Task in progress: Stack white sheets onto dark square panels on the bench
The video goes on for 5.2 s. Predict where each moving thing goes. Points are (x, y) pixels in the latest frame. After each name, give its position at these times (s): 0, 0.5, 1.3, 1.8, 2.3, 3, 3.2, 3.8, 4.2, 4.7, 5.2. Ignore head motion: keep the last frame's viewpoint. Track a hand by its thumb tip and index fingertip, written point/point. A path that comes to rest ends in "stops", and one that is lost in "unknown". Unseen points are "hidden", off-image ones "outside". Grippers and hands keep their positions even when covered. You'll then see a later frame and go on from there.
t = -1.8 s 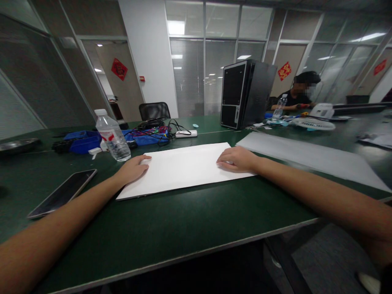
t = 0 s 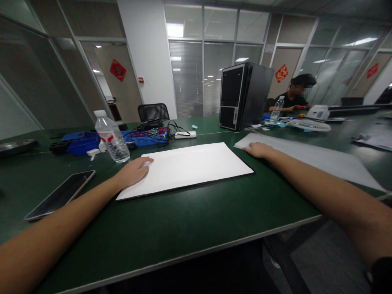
translucent film sheet: (306, 158) (302, 159) (236, 156) (226, 161) (196, 163) (188, 163) (187, 164) (185, 166) stops
left hand: (148, 168)/(153, 161) (151, 167)/(153, 161) (151, 167)/(153, 161) (151, 167)/(153, 162) (152, 166)/(153, 162) (153, 164)/(154, 162) (153, 166)/(153, 160) (149, 159)/(151, 159) (147, 158)/(151, 158) (149, 158)/(152, 159) (151, 162)/(151, 159)
right hand: (243, 150)/(249, 146) (241, 147)/(245, 144) (230, 144)/(231, 145) (223, 150)/(224, 154) (224, 154)/(221, 155) (223, 153)/(220, 155) (224, 150)/(222, 153) (222, 156)/(220, 158) stops

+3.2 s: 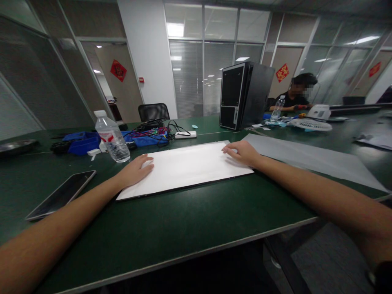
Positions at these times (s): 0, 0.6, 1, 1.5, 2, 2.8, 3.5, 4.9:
translucent film sheet: (309, 158) (309, 158) (309, 158) (309, 158) (309, 158) (307, 159) (290, 156) (224, 159)
left hand: (153, 166)/(153, 160) (149, 159)/(151, 159) (147, 158)/(152, 158) (149, 158)/(152, 159) (151, 162)/(151, 159) (153, 166)/(152, 161) stops
right hand: (225, 150)/(222, 153) (222, 156)/(220, 158) (221, 159)/(219, 161) (222, 160)/(220, 162) (223, 159)/(221, 160) (243, 152)/(246, 148) (235, 142)/(239, 143) (237, 148)/(242, 145)

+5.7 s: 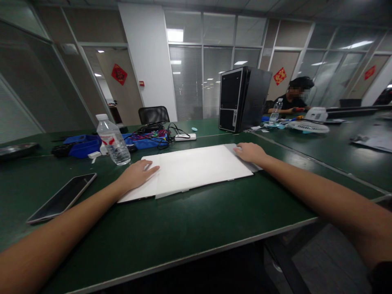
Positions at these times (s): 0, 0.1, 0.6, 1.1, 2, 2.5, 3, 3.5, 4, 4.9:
translucent film sheet: (202, 168) (199, 168) (191, 170) (187, 170) (184, 169) (185, 169) (185, 169) (185, 169) (185, 168) (187, 159)
left hand: (158, 167)/(152, 164) (158, 168)/(152, 164) (150, 170)/(151, 163) (143, 170)/(149, 162) (142, 170)/(149, 163) (148, 168)/(150, 163) (148, 170)/(149, 163) (149, 168)/(147, 162) (151, 167)/(149, 163) (145, 158)/(147, 159)
right hand: (234, 152)/(237, 148) (233, 152)/(236, 148) (234, 149)/(237, 146) (229, 150)/(231, 147) (227, 156)/(228, 153) (227, 157)/(227, 154) (227, 158)/(226, 154) (228, 155)/(229, 152) (229, 145)/(229, 145) (229, 145)/(228, 143)

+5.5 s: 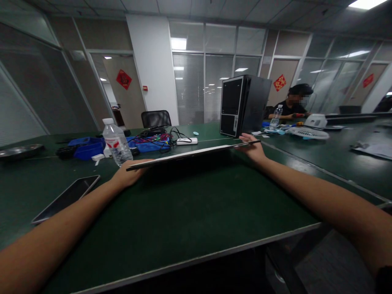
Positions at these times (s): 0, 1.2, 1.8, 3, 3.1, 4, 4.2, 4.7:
dark glossy display panel: (193, 157) (252, 144) (289, 144) (245, 171) (220, 180) (194, 181) stops
opaque white sheet: (193, 153) hidden hidden (297, 155) stops
translucent film sheet: (193, 153) hidden hidden (297, 155) stops
left hand: (151, 164)/(153, 163) (161, 169)/(159, 162) (158, 158)/(155, 162) (157, 160)/(153, 164) (158, 158)/(154, 163) (155, 161)/(154, 163) (151, 160)/(152, 161) (150, 160)/(152, 158)
right hand: (236, 144)/(241, 135) (282, 135)/(280, 131) (292, 153)/(292, 156) (273, 185)/(249, 176) (249, 196)/(228, 187) (248, 153)/(249, 148) (252, 154)/(255, 149) (245, 149)/(250, 148)

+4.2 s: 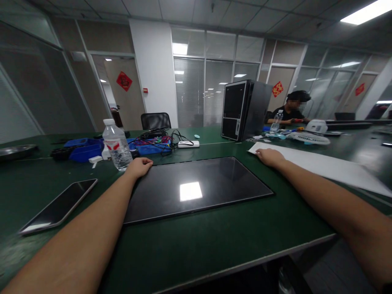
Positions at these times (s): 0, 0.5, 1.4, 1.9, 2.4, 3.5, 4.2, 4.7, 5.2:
frosted grey-white sheet: hidden (302, 166) (221, 178) (194, 186) (191, 186) (193, 178) (193, 178) (193, 178) hidden
frosted grey-white sheet: hidden hidden hidden hidden hidden hidden (287, 169) (231, 170) (195, 176)
left hand: (152, 164)/(152, 165) (151, 164)/(153, 161) (157, 163)/(154, 167) (160, 167)/(156, 167) (154, 166)/(155, 165) (155, 166)/(154, 164) (158, 167)/(159, 165) (158, 164)/(158, 161) (158, 163)/(157, 164)
right hand: (255, 159)/(257, 154) (248, 154)/(253, 152) (221, 169)/(223, 170) (214, 185)/(205, 176) (218, 213)/(201, 197) (247, 155)/(248, 148) (235, 157)/(238, 157) (230, 160)/(232, 162) (225, 163)/(225, 164)

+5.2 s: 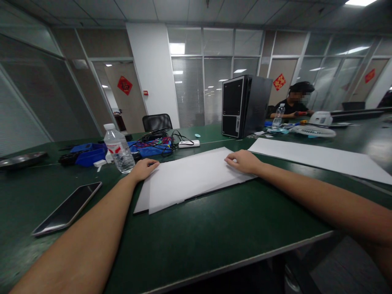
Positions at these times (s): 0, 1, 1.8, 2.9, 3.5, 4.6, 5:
opaque white sheet: (317, 157) (317, 157) (317, 157) (320, 160) (239, 165) (190, 174) (190, 174)
right hand: (225, 161)/(225, 162) (224, 165)/(224, 167) (238, 161)/(241, 158) (254, 149)/(259, 147) (227, 160)/(229, 162) (220, 172)/(221, 174) (220, 174)/(222, 175)

